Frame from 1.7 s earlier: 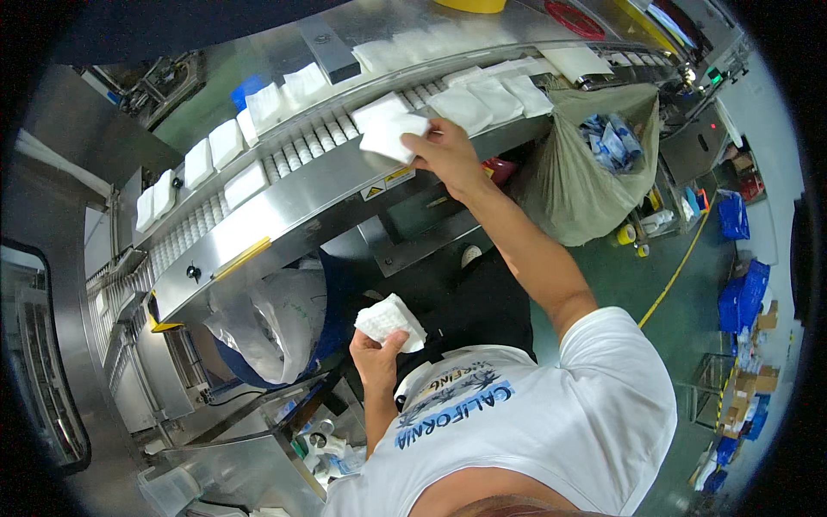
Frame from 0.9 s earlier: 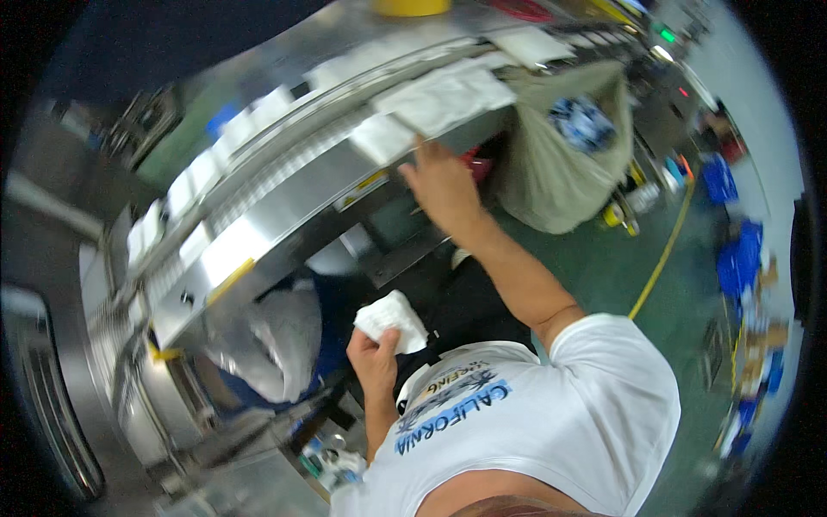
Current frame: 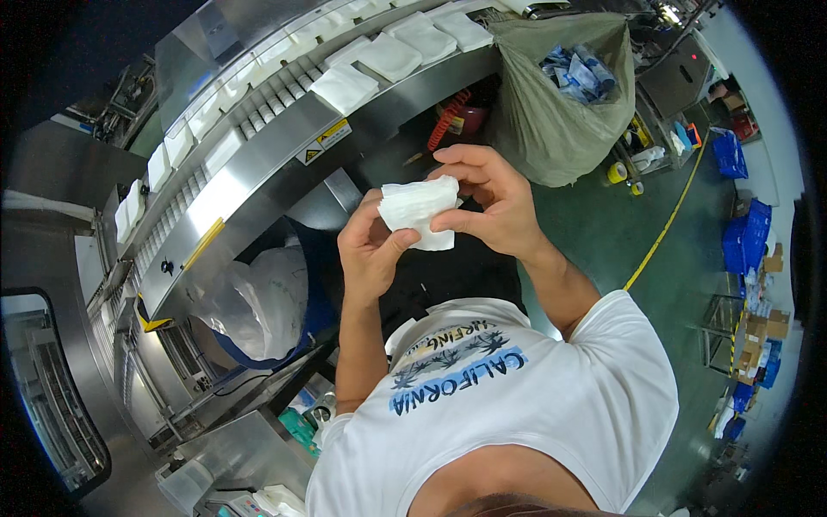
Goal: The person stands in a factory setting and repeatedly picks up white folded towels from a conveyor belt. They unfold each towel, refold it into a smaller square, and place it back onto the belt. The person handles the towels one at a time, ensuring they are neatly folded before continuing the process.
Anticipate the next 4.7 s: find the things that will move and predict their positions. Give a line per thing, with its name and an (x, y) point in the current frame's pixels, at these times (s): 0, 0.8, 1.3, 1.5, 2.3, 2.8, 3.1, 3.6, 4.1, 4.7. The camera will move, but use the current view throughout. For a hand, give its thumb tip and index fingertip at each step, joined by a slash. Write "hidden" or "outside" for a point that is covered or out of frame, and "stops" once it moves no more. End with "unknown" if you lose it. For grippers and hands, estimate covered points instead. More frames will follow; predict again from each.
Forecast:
white folded towel: (419, 211) (426, 178) (425, 192) (437, 201) (437, 236) (385, 224) (341, 199) (302, 126) (313, 118) (309, 115)
left hand: (420, 232)/(405, 200) (433, 221)/(405, 180) (409, 218)/(387, 180) (424, 218)/(407, 170) (419, 247)/(419, 224) (388, 239)/(373, 217) (328, 198)/(311, 174) (296, 100)/(297, 91) (304, 95)/(310, 85) (301, 220)/(282, 211)
right hand: (435, 225)/(438, 156) (451, 161)/(447, 141) (449, 201)/(447, 181) (454, 219)/(447, 178) (443, 249)/(436, 223) (400, 220)/(394, 195) (359, 192)/(358, 173) (360, 112)/(337, 93) (358, 107)/(341, 93) (329, 188)/(312, 180)

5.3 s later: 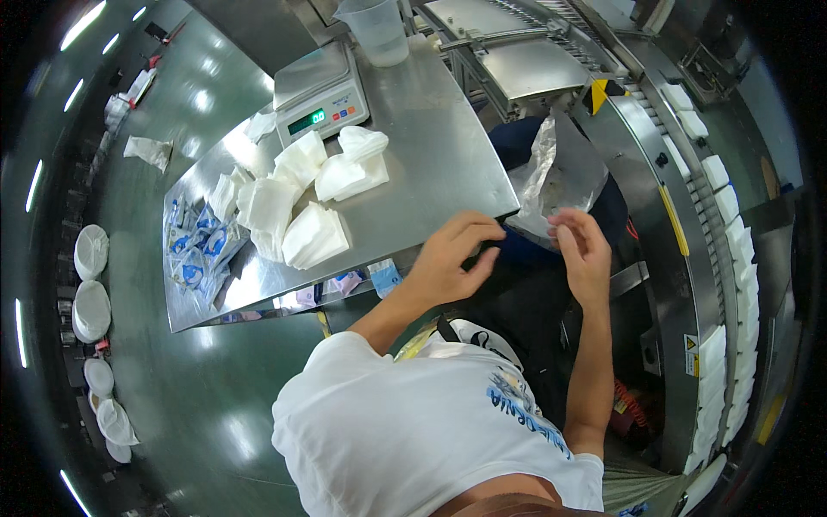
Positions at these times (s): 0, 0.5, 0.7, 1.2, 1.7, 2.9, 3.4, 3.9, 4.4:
white folded towel: (363, 142) (357, 138) (434, 136) (625, 341) (613, 404) (638, 381) (649, 401) (652, 427) (651, 430)
left hand: (490, 250)/(498, 233) (375, 216)/(367, 198) (423, 216)/(392, 177) (614, 323)/(629, 305) (609, 396)/(618, 384) (623, 378)/(641, 360) (645, 384)/(647, 368) (632, 432)/(661, 398) (654, 410)/(666, 392)
right hand: (562, 229)/(561, 211) (375, 150)/(362, 129) (454, 141)/(449, 124) (621, 356)/(633, 332) (602, 408)/(619, 390) (641, 391)/(648, 384) (639, 411)/(652, 397) (660, 434)/(654, 428) (662, 441)/(653, 432)

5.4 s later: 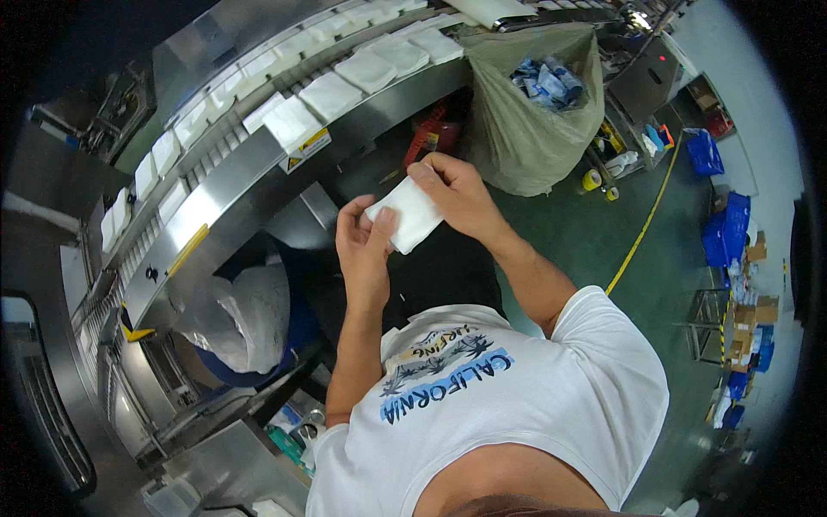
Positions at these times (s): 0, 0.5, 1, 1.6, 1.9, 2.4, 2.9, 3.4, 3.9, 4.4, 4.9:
white folded towel: (407, 213) (392, 212) (401, 208) (395, 205) (399, 214) (413, 228) (424, 224) (417, 221) (416, 234) (405, 230) (403, 224)
left hand: (391, 215)/(373, 200) (396, 228)/(355, 201) (373, 204)/(386, 198) (387, 222)/(365, 187) (386, 234)/(361, 193) (380, 238)/(380, 214) (395, 250)/(396, 236) (404, 251)/(391, 239) (401, 255)/(391, 244) (383, 240)/(357, 219) (393, 234)/(373, 209)
right hand: (411, 172)/(418, 187) (397, 186)/(414, 188) (449, 235)/(406, 153) (399, 175)/(397, 171) (414, 181)/(402, 178) (420, 208)/(394, 170) (425, 202)/(409, 172) (420, 209)/(407, 173) (434, 212)/(422, 178) (427, 200)/(414, 172) (429, 194)/(411, 174)

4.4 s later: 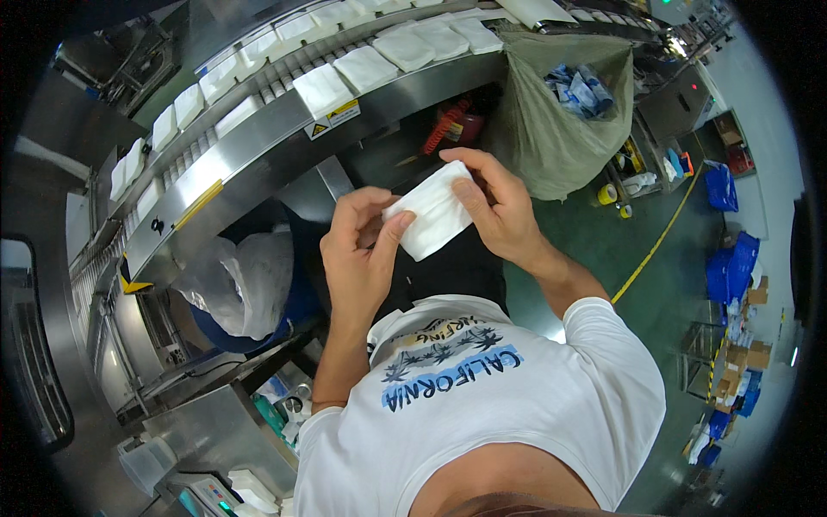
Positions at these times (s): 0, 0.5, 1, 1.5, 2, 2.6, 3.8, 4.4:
white folded towel: (432, 211) (429, 204) (439, 207) (439, 206) (429, 205) (413, 196) (398, 191) (392, 201)
left hand: (407, 216)/(385, 191) (418, 213)/(400, 185) (433, 233)/(398, 181) (427, 226)/(400, 192) (416, 205)/(408, 189) (409, 213)/(395, 190) (375, 190)/(371, 177) (377, 211)/(353, 186)
right hand: (458, 184)/(449, 154) (461, 178)/(444, 156) (467, 204)/(456, 163) (468, 189)/(449, 161) (443, 193)/(447, 173) (427, 177)/(426, 169) (416, 154)/(414, 172) (396, 193)/(398, 185)

